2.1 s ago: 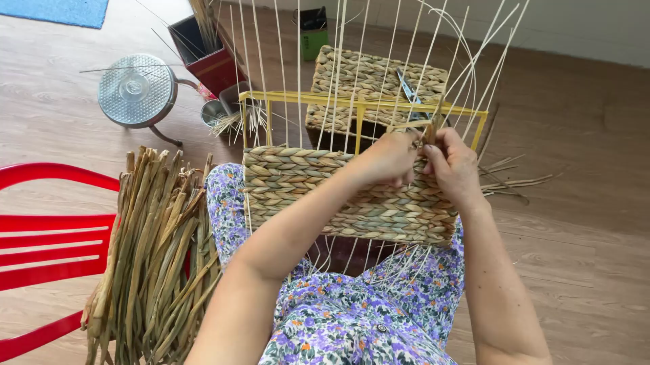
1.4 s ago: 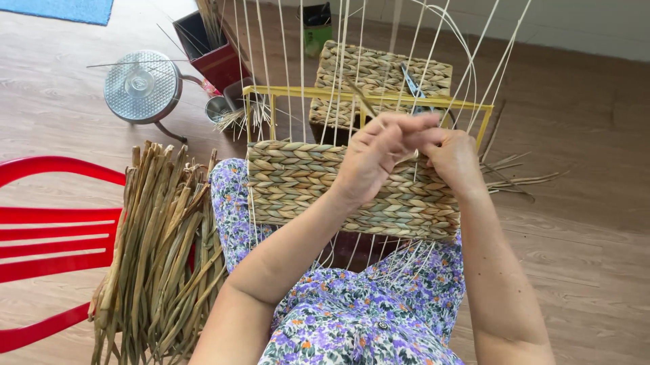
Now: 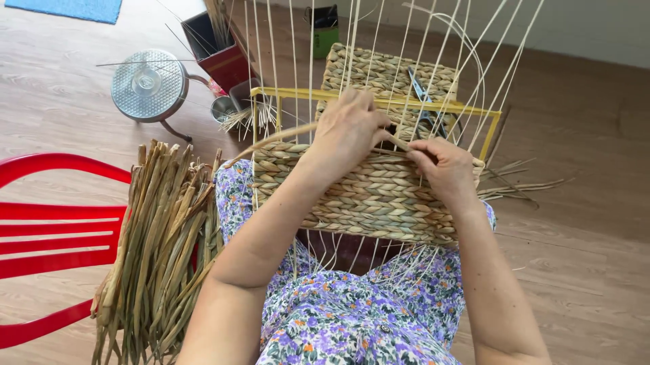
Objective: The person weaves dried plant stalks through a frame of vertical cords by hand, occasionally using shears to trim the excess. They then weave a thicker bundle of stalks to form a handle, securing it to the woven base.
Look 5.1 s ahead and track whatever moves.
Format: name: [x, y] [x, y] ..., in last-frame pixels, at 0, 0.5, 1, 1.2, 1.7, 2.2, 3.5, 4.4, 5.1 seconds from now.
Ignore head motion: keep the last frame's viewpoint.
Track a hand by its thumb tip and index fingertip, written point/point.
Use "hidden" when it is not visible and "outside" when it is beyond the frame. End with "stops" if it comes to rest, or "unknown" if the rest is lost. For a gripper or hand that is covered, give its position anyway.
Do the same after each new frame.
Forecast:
woven panel on yellow frame with cords: [364, 180] [368, 179] [371, 177] [372, 177] [369, 177] [365, 182] [401, 170] [412, 168] [398, 174]
dried plant stalk: [295, 132] [482, 56] [290, 128] [288, 136] [282, 156] [288, 153] [348, 192] stops
long dried stalk with thin curled tip: hidden hidden hidden hidden hidden hidden hidden [182, 200] [271, 104]
left hand: [389, 139]/[387, 132] [438, 133]/[422, 131] [384, 151]/[388, 139] [379, 148]/[374, 145] [381, 141]/[384, 133] [405, 137]/[401, 133] [143, 189]/[139, 182] [195, 167]/[189, 166] [302, 107]/[306, 89]
right hand: [411, 152]/[410, 146] [430, 141]/[425, 136] [417, 151]/[413, 141] [420, 140]/[418, 135] [401, 150]/[403, 136] [412, 144]/[413, 141] [511, 210]/[509, 208] [508, 201]/[505, 201] [497, 189]/[496, 181]

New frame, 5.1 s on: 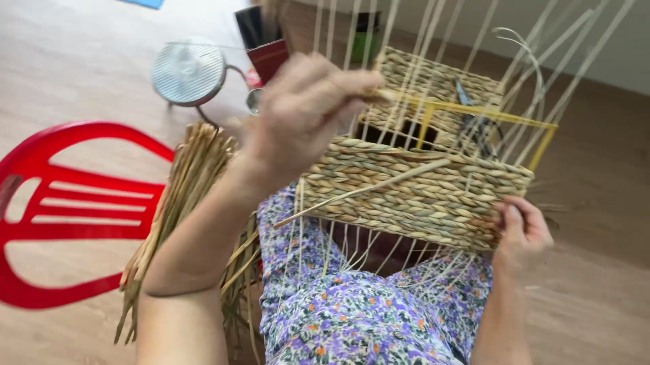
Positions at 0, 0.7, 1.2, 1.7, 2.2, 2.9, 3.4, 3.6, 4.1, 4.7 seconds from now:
woven panel on yellow frame with cords: [416, 182] [406, 192] [405, 191] [404, 190] [401, 190] stops
dried plant stalk: [364, 190] [341, 175] [343, 172] [339, 152] [452, 122] [331, 147] [314, 139] [312, 130] [346, 149] [349, 191]
long dried stalk with thin curled tip: [335, 93] [320, 173] [316, 170] [305, 177] [300, 198] [300, 205] [299, 162] [312, 148] [403, 72] [324, 163]
left hand: [362, 99]/[371, 83] [432, 168]/[428, 164] [427, 171]/[425, 168] [403, 171]/[406, 165] [429, 157]/[431, 150] [405, 196]/[417, 156] [397, 153]/[401, 143] [410, 176]/[403, 164] [398, 150]/[397, 129] [397, 139]/[400, 133]
right hand: [512, 205]/[511, 197] [453, 179]/[456, 176] [446, 165]/[447, 162] [437, 157]/[436, 152] [435, 157]/[435, 152] [424, 155]/[424, 148] [406, 159]/[404, 155] [410, 154]/[410, 151] [414, 147]/[423, 140] [406, 154]/[404, 153]

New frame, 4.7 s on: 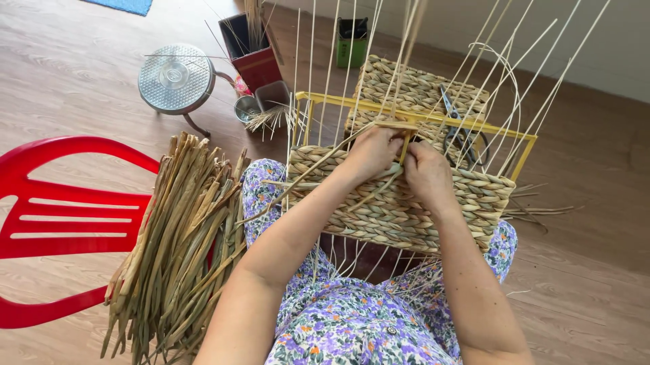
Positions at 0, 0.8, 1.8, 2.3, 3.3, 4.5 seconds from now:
dried plant stalk: [325, 184] [325, 184] [325, 184] [397, 183] [412, 66] [350, 157]
long dried stalk with thin curled tip: [325, 159] [469, 128] [314, 156] [306, 162] [281, 183] [278, 118]
left hand: [400, 137]/[404, 131] [375, 140]/[377, 140] [241, 141]/[254, 145] [395, 202]/[383, 173] [407, 141]/[403, 144] [342, 135]/[346, 136]
right hand: [409, 153]/[407, 151] [513, 209]/[514, 203] [522, 211]/[520, 205] [444, 170]/[441, 157] [409, 147]/[402, 148] [386, 159]/[383, 152]

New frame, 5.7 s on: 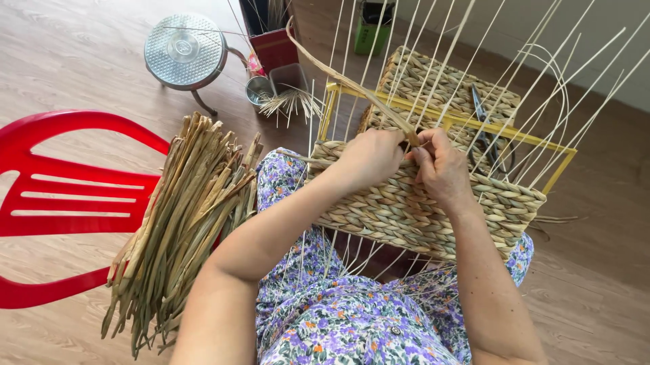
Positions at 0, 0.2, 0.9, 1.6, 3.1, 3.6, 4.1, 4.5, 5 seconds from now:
dried plant stalk: [320, 162] [319, 157] [315, 164] [392, 79] hidden [323, 149] [353, 158] [365, 130] [380, 93]
long dried stalk with thin curled tip: [347, 81] [369, 77] [324, 134] [308, 133] [278, 120] [337, 68] [292, 121] [291, 128] [293, 143]
left hand: [399, 147]/[401, 148] [420, 111]/[420, 110] [399, 153]/[375, 149] [397, 148]/[391, 140] [364, 141]/[358, 123] [389, 88]/[389, 108] [343, 138]/[339, 129] [358, 141]/[359, 135] [374, 134]/[380, 121]
right hand: [417, 147]/[418, 140] [422, 144]/[421, 142] [408, 142]/[409, 137] [404, 143]/[404, 134] [379, 147]/[377, 140] [394, 134]/[393, 132] [381, 137]/[381, 132] [378, 139]/[374, 132] [379, 132]/[378, 128]

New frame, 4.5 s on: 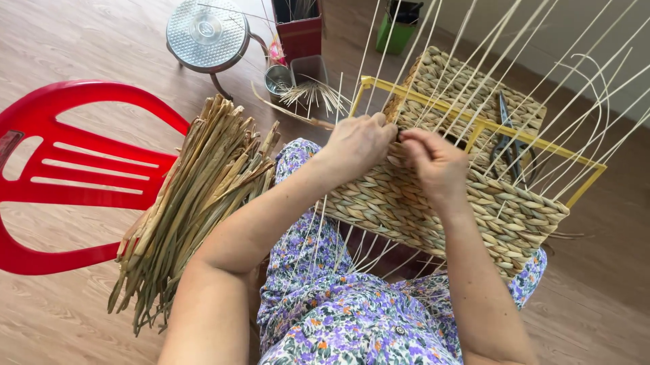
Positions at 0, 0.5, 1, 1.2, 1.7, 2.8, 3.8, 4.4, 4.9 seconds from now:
dried plant stalk: [391, 131] [411, 95] [376, 136] [375, 139] [362, 134] [362, 134] [345, 125] [342, 124] hidden
long dried stalk with thin curled tip: [315, 122] [315, 138] [301, 165] [302, 166] [332, 160] hidden [307, 166] [296, 159] [332, 58]
flat pale yellow dried stalk: hidden hidden hidden hidden hidden [280, 157] [295, 155] [295, 154] [272, 168]
left hand: [384, 141]/[385, 136] [402, 136]/[408, 124] [369, 134]/[362, 124] [361, 136]/[354, 131] [210, 140]/[208, 136] [368, 177]/[364, 165] [392, 139]/[390, 128] [366, 143]/[379, 133] [390, 127]/[369, 124]
right hand: [406, 141]/[403, 134] [407, 135]/[406, 130] [391, 141]/[391, 133] [397, 134]/[396, 129] [492, 218]/[490, 213] [404, 193]/[413, 174] [407, 154]/[410, 153] [412, 116]/[411, 119] [388, 127]/[388, 123]

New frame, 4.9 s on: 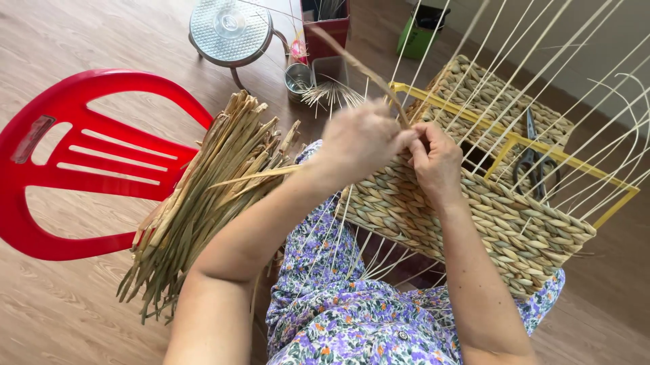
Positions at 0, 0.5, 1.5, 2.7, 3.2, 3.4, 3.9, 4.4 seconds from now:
long dried stalk with thin curled tip: [357, 65] [360, 38] [322, 140] [316, 140] [378, 148] [329, 172] [380, 145] [350, 148]
flat pale yellow dried stalk: [289, 170] [290, 177] hidden [337, 88] [313, 69] [293, 105] [325, 87] [328, 133]
left hand: [413, 137]/[391, 132] [404, 93]/[423, 104] [386, 160]/[389, 137] [400, 112]/[398, 123] [391, 114]/[380, 69] [356, 130]/[348, 114] [377, 155]/[353, 141] [338, 125]/[317, 96]
right hand: [409, 136]/[409, 132] [404, 131]/[400, 129] [405, 132]/[407, 130] [405, 131]/[404, 129] [392, 136]/[382, 129] [390, 131]/[390, 129] [414, 115]/[410, 118] [420, 119]/[418, 117]

